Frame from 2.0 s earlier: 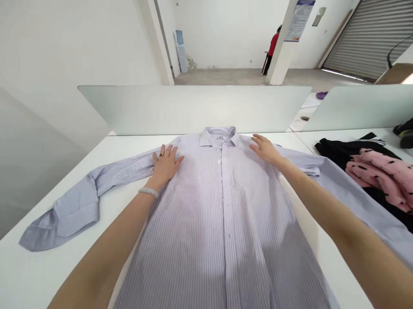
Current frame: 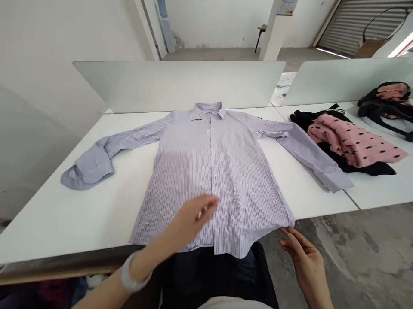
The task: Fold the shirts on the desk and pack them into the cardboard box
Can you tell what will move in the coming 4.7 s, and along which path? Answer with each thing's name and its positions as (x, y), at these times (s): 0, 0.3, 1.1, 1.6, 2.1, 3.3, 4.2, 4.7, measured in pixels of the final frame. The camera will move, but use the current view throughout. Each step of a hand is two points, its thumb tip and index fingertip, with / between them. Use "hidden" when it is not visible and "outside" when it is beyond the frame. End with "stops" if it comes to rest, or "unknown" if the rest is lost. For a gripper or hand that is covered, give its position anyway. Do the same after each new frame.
left hand: (216, 208)/(221, 206) (220, 260)/(221, 255) (218, 251)/(218, 254) (210, 244)/(212, 244) (209, 246)/(207, 247) (209, 244)/(212, 245) (214, 249)/(214, 249) (155, 248)/(153, 250)
right hand: (289, 237)/(287, 229) (287, 235)/(289, 234) (294, 230)/(294, 236) (265, 237)/(267, 238) (222, 252)/(219, 240) (233, 247)/(232, 257) (225, 245)/(223, 234) (233, 248)/(234, 243)

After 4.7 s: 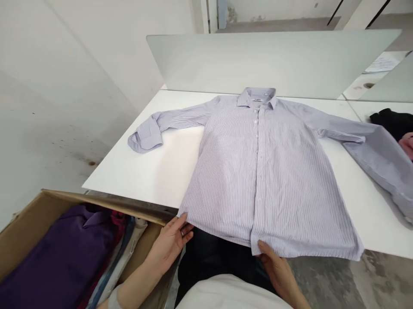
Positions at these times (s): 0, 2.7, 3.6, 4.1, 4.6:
lavender striped button-up shirt: (257, 160) (243, 155) hidden hidden (257, 159)
left hand: (190, 215)/(188, 216) (322, 141)/(328, 129) (324, 141)/(329, 136) (323, 141)/(328, 131) (264, 101)/(266, 99)
right hand: (259, 242)/(260, 238) outside unknown

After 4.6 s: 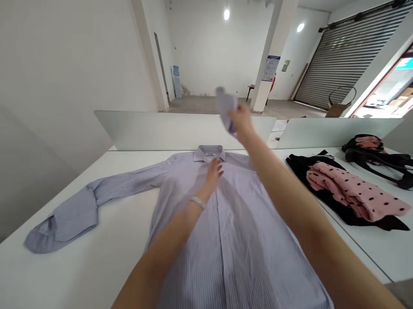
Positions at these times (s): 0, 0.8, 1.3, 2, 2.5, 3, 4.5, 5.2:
lavender striped button-up shirt: (219, 219) (217, 215) (215, 209) (217, 204) (218, 204) (217, 210) (220, 214) (215, 218)
left hand: (215, 161)/(217, 158) (183, 176)/(169, 165) (220, 157)/(219, 154) (256, 154)/(257, 157) (259, 154)/(259, 150) (205, 163)/(202, 167) (114, 193)/(107, 183) (30, 243)/(50, 229)
right hand: (233, 112)/(229, 113) (260, 180)/(258, 175) (266, 182)/(263, 179) (265, 178)/(261, 180) (266, 180)/(260, 180) (257, 180)/(257, 184) (263, 181)/(263, 184) (193, 190)/(191, 192)

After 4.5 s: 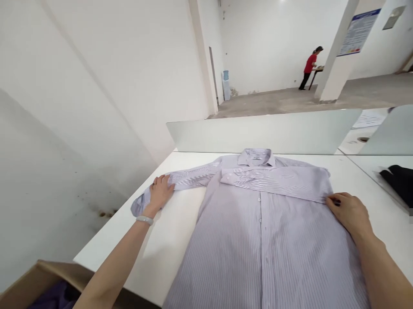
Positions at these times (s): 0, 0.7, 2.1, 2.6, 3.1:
lavender striped button-up shirt: (261, 225) (253, 229) (258, 230) (263, 229) (259, 220)
left hand: (174, 184)/(170, 176) (133, 208)/(141, 202) (197, 190)/(190, 172) (212, 189)/(212, 180) (207, 187)/(212, 183)
right hand: (327, 198)/(327, 202) (232, 194)/(230, 195) unknown

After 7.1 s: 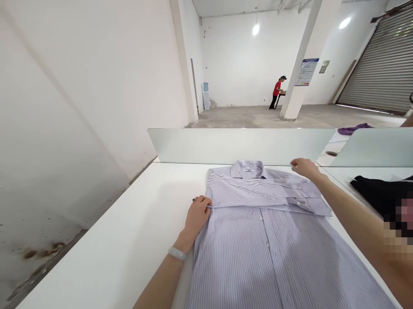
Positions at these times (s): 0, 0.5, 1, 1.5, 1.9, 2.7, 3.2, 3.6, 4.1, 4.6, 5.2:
left hand: (205, 208)/(212, 207) (206, 208)/(211, 208) (205, 208)/(210, 208) (205, 209)/(210, 208) (205, 208)/(210, 208) (205, 208)/(209, 207) (205, 207)/(210, 206) (206, 206)/(209, 206) (205, 206)/(210, 206) (207, 201)/(209, 203) (217, 177)/(216, 172)

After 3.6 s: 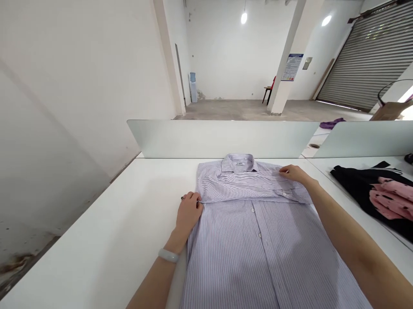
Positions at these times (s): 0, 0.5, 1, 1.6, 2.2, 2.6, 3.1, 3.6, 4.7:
lavender striped button-up shirt: (258, 230) (260, 231) (258, 230) (257, 226) (259, 229) (260, 233) (259, 231) (264, 240) (263, 244)
left hand: (197, 203)/(201, 203) (197, 204)/(201, 203) (199, 198)/(200, 199) (208, 172)/(207, 168) (207, 188)/(206, 180) (198, 200)/(206, 196) (194, 204)/(206, 195) (195, 208)/(204, 195) outside
right hand: (281, 174)/(279, 174) (284, 172)/(286, 174) (280, 175)/(281, 177) (288, 174)/(289, 177) (297, 191)/(293, 185) (306, 195)/(293, 191) (296, 196)/(289, 183) (316, 213)/(308, 195) outside

